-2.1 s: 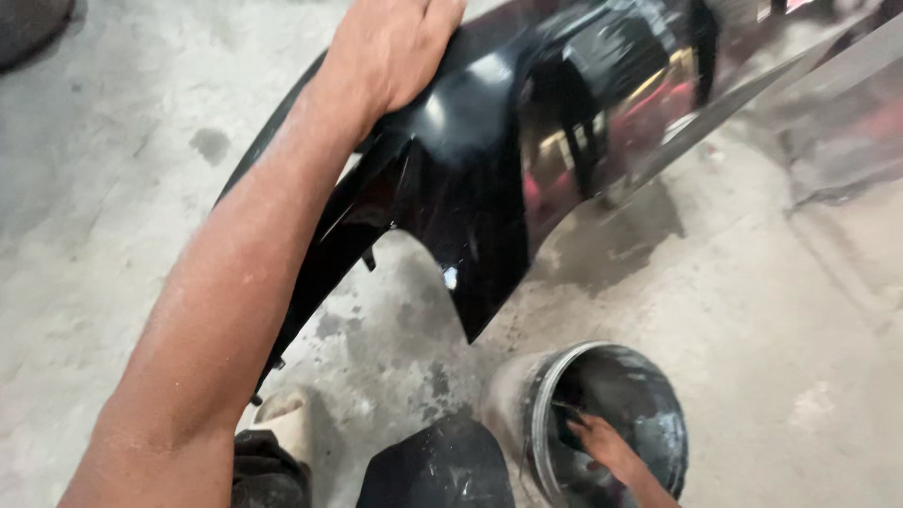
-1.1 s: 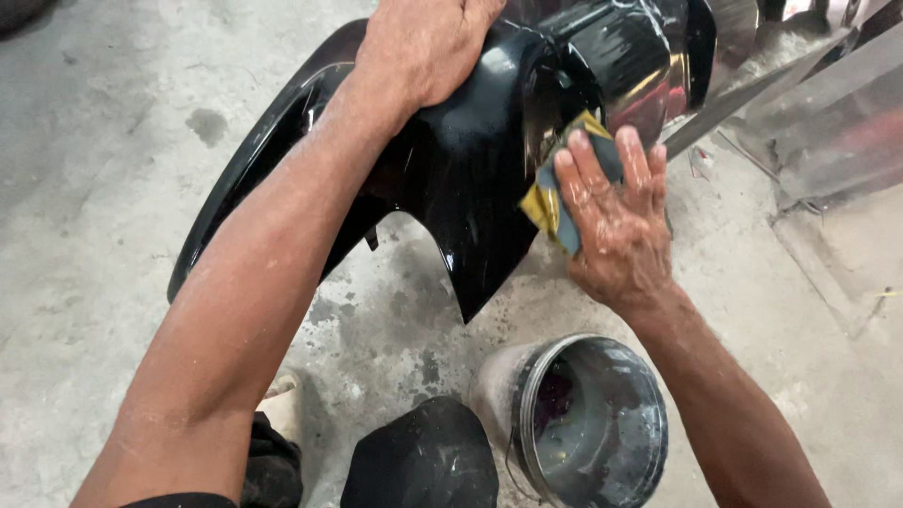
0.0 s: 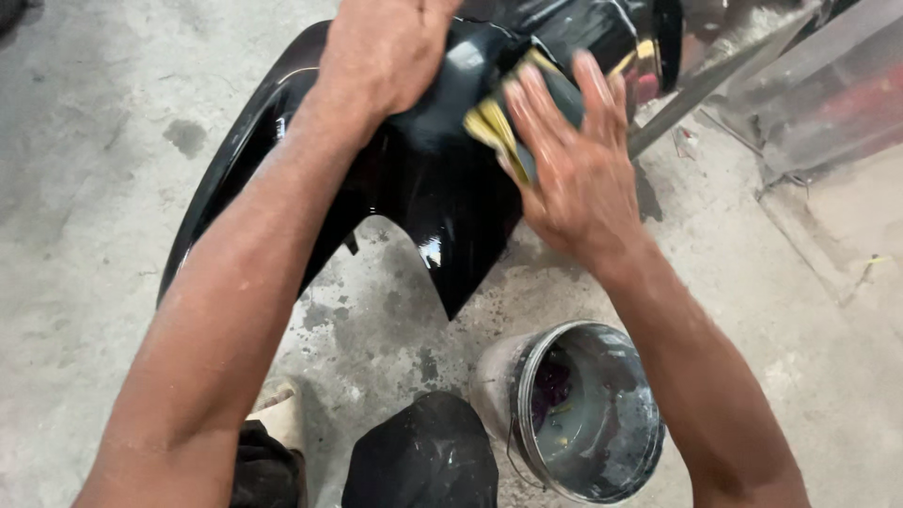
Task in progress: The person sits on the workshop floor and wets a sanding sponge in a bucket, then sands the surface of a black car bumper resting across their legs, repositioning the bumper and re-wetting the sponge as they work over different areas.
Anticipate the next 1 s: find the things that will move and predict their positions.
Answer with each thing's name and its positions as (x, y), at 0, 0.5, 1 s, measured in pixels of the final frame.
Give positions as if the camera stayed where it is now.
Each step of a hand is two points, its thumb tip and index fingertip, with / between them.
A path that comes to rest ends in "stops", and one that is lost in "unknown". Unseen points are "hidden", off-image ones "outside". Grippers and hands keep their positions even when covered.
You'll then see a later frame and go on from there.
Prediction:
yellow and grey sanding sponge: (522, 120) (490, 91) (580, 122)
right hand: (518, 174)/(518, 104) (515, 153)/(509, 74) (573, 161)/(577, 98)

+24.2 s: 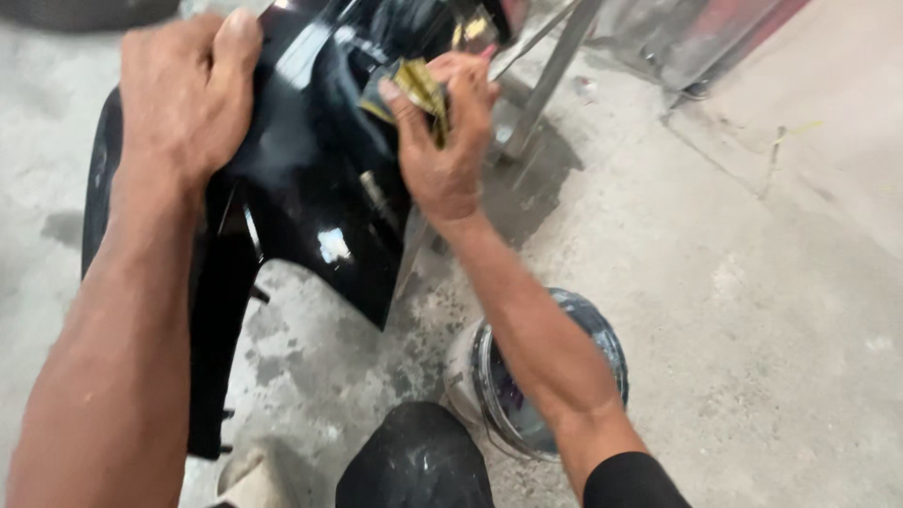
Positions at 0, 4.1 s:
yellow and grey sanding sponge: (409, 96) (362, 63)
right hand: (385, 87)/(414, 91) (399, 105)/(352, 42)

